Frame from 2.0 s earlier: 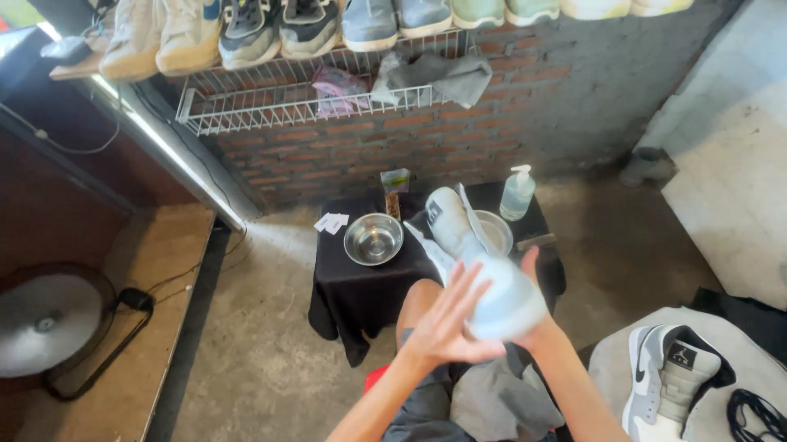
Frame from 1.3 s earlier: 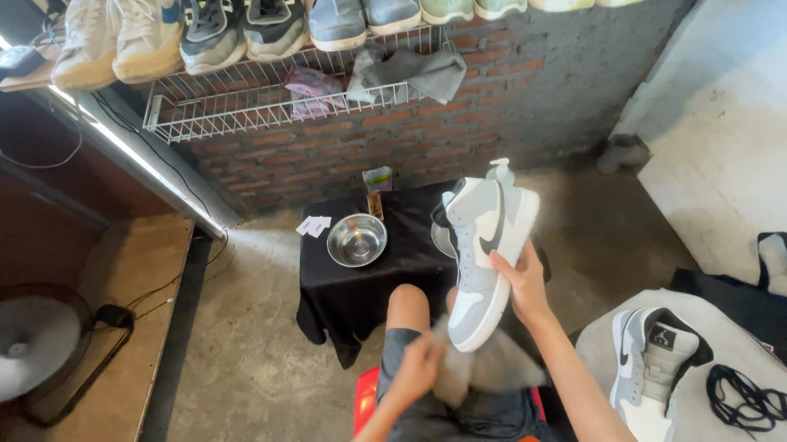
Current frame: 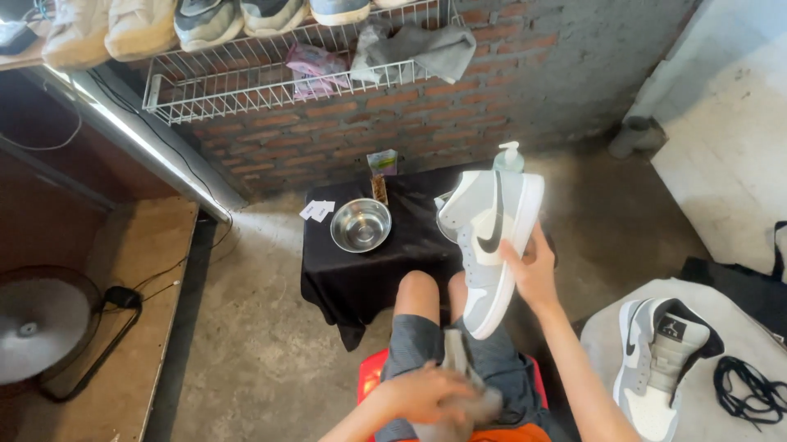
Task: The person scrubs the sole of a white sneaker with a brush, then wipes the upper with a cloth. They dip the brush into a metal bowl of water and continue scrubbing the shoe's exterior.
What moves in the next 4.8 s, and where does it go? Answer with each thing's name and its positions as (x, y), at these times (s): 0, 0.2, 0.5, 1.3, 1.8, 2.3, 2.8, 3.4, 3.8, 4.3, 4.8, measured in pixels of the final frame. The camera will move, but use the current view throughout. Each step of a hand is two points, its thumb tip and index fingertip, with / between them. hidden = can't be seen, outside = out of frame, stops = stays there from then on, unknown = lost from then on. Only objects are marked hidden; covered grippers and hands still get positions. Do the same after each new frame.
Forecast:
white and grey high-top sneaker: (494, 246) (478, 255) (444, 260) (432, 246) (424, 239) (440, 249) (458, 266) (404, 236) (385, 228) (382, 235) (403, 244)
grey cleaning cloth: (457, 395) (447, 398) (447, 398) (447, 398) (480, 317) (486, 261) (537, 239) (479, 254) (467, 285) (538, 310) (498, 370)
left hand: (464, 420)/(481, 395) (429, 324)/(424, 319) (412, 216)/(402, 245) (430, 243)/(404, 193) (424, 238)/(379, 192) (457, 277)/(430, 224) (448, 279)/(411, 217) (387, 240)/(323, 190) (358, 228)/(286, 188) (364, 235)/(297, 194) (375, 214)/(326, 172)
right hand: (501, 242)/(514, 212) (486, 261)/(502, 220) (449, 280)/(486, 220) (472, 290)/(476, 265) (496, 310)/(498, 276) (466, 208)/(492, 205) (532, 234)/(559, 206) (462, 240)/(480, 233) (459, 285)/(465, 281) (507, 288)/(520, 286) (474, 389)/(468, 342)

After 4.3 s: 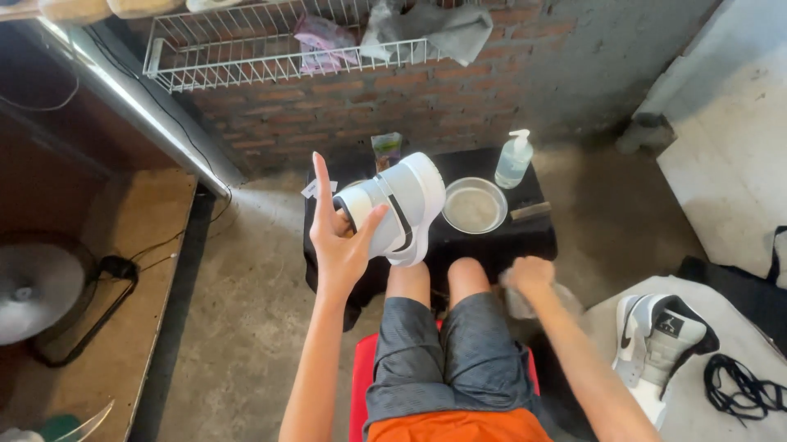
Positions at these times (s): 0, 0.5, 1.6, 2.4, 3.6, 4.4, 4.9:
white and grey high-top sneaker: (393, 211) (415, 221) (407, 275) (392, 254) (446, 264) (432, 256) (437, 258)
grey cleaning cloth: (539, 298) (499, 355) stops
wooden shoe brush: (382, 165) (382, 165) (382, 165) (386, 158) (515, 209) (476, 204) (485, 193)
left hand: (374, 211)/(309, 164) (389, 189)/(339, 143) (396, 255)/(392, 227) (384, 245)/(385, 222) (445, 242)/(437, 199) (425, 241)/(413, 198) (434, 237)/(428, 197)
right hand: (508, 275)/(521, 274) (472, 370)/(468, 325) (411, 195)/(386, 168) (389, 171)/(386, 174) (508, 217)/(514, 197) (459, 216)/(476, 198) (465, 199)/(487, 182)

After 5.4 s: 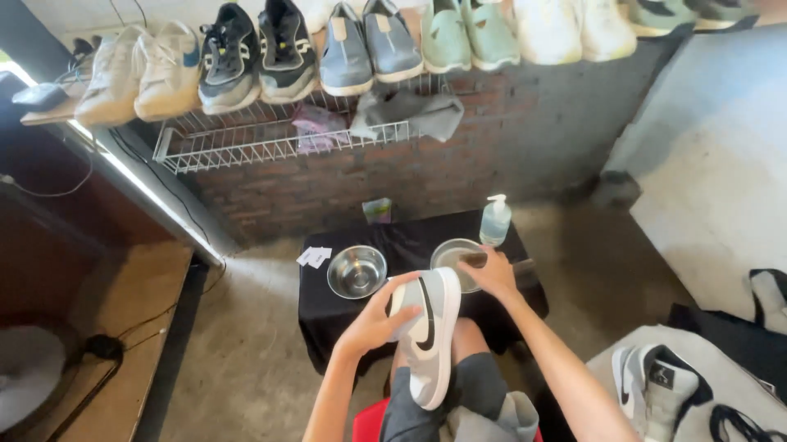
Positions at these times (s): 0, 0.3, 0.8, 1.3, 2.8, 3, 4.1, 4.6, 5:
wooden shoe brush: (475, 260) (474, 254) (480, 241) (447, 346) (434, 304) (426, 298) (418, 321) (418, 309) (409, 348)
left hand: (421, 308)/(420, 270) (416, 306)/(420, 274) (409, 302)/(401, 262) (421, 286)/(415, 252) (397, 265)/(408, 247) (401, 265)/(412, 247) (376, 268)/(409, 251) stops
right hand: (455, 261)/(479, 248) (459, 256)/(482, 239) (481, 233)/(496, 223) (451, 375)/(437, 338) (427, 336)/(420, 292) (423, 337)/(425, 286) (426, 354)/(415, 308) (405, 339)/(420, 294) (413, 379)/(399, 342)

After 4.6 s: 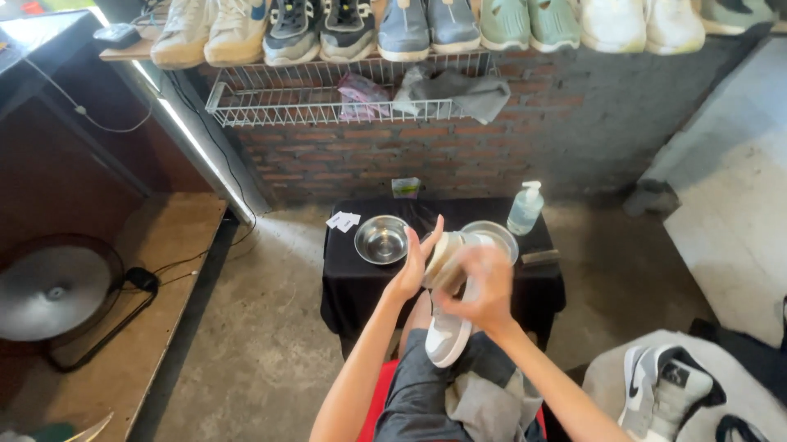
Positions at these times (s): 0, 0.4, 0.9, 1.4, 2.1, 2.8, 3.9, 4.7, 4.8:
white and grey high-top sneaker: (449, 304) (453, 288) (450, 294) (454, 287) (453, 291) (454, 286) (453, 294) (454, 290) (454, 284)
wooden shoe brush: (448, 270) (435, 305) (481, 251) (450, 310) (453, 320) (452, 296) (465, 278) (473, 289) (460, 338)
left hand: (405, 225)/(439, 216) (411, 223)/(440, 215) (439, 235)/(434, 216) (454, 253)/(447, 215) (455, 269)/(451, 225) (453, 262)/(450, 223) (454, 259)/(456, 229) (456, 264)/(454, 248) (456, 262)/(452, 246)
right hand: (430, 298)/(450, 258) (433, 335)/(425, 299) (461, 275)/(492, 235) (451, 345)/(444, 303) (458, 353)/(441, 311) (450, 327)/(451, 278) (456, 310)/(466, 262) (458, 320)/(469, 271) (457, 372)/(447, 332)

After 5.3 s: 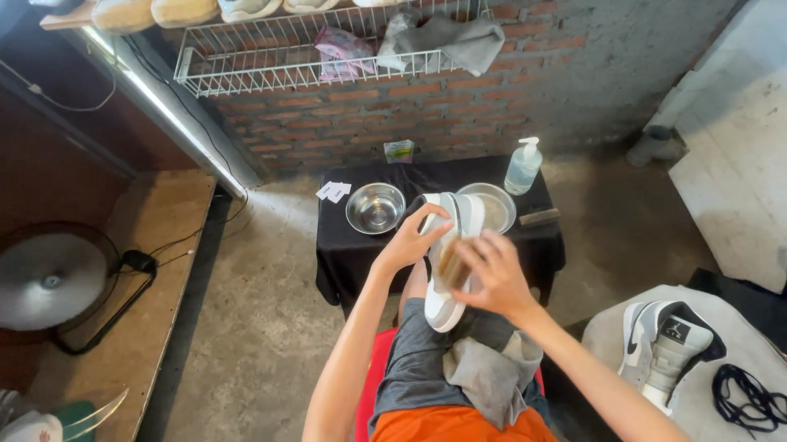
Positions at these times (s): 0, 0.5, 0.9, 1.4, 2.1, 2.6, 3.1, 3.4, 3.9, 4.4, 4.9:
white and grey high-top sneaker: (448, 258) (447, 252) (452, 253) (451, 267) (456, 275) (457, 280) (455, 280) (460, 278) (460, 279) (455, 256) (453, 269)
wooden shoe brush: (454, 264) (450, 340) (455, 319) (492, 209) (481, 208) (436, 266) (462, 217) (468, 204) (459, 215) (484, 216) (459, 226)
left hand: (451, 222)/(451, 212) (446, 217)/(444, 212) (447, 219)/(451, 217) (445, 235)/(456, 222) (436, 239)/(441, 207) (402, 233)/(439, 209) (391, 238)/(437, 209) (413, 246)/(439, 207) (448, 255)/(422, 207) (450, 263)/(423, 210) (415, 250)/(432, 214)
right hand: (444, 297)/(455, 245) (446, 365)/(433, 327) (453, 349)/(439, 311) (477, 230)/(502, 182) (463, 223)/(487, 175) (422, 301)/(429, 231) (442, 245)/(468, 185) (456, 222)/(464, 174) (448, 234)/(442, 188) (481, 229)/(486, 185) (449, 262)/(447, 194)

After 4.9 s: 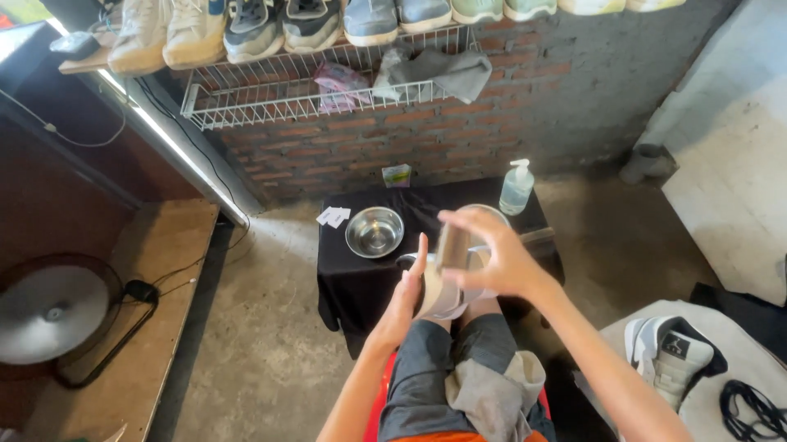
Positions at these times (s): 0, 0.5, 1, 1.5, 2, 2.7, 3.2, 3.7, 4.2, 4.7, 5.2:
white and grey high-top sneaker: (449, 289) (463, 291) (457, 282) (452, 271) (441, 254) (444, 244) (443, 239) (444, 233) (446, 232) (430, 230) (402, 229)
wooden shoe brush: (453, 247) (449, 241) (479, 275) (480, 232) (464, 256) (454, 259) (456, 250) (440, 308) (444, 304) (496, 218) (453, 190)
left hand: (411, 271)/(427, 236) (397, 277)/(418, 235) (446, 281)/(424, 227) (440, 263)/(420, 211) (428, 233)/(415, 190) (430, 213)/(416, 174) (434, 200)/(419, 164) (430, 194)/(417, 161) (431, 191)/(419, 159) (410, 201)/(392, 168) (375, 202)/(357, 183)
right hand: (445, 282)/(440, 217) (439, 262)/(437, 219) (474, 315)/(460, 247) (472, 260)/(468, 207) (459, 286)/(447, 238) (465, 299)/(440, 256) (450, 283)/(462, 233) (430, 327)/(421, 303) (437, 331)/(434, 293) (482, 234)/(507, 204) (441, 202)/(455, 185)

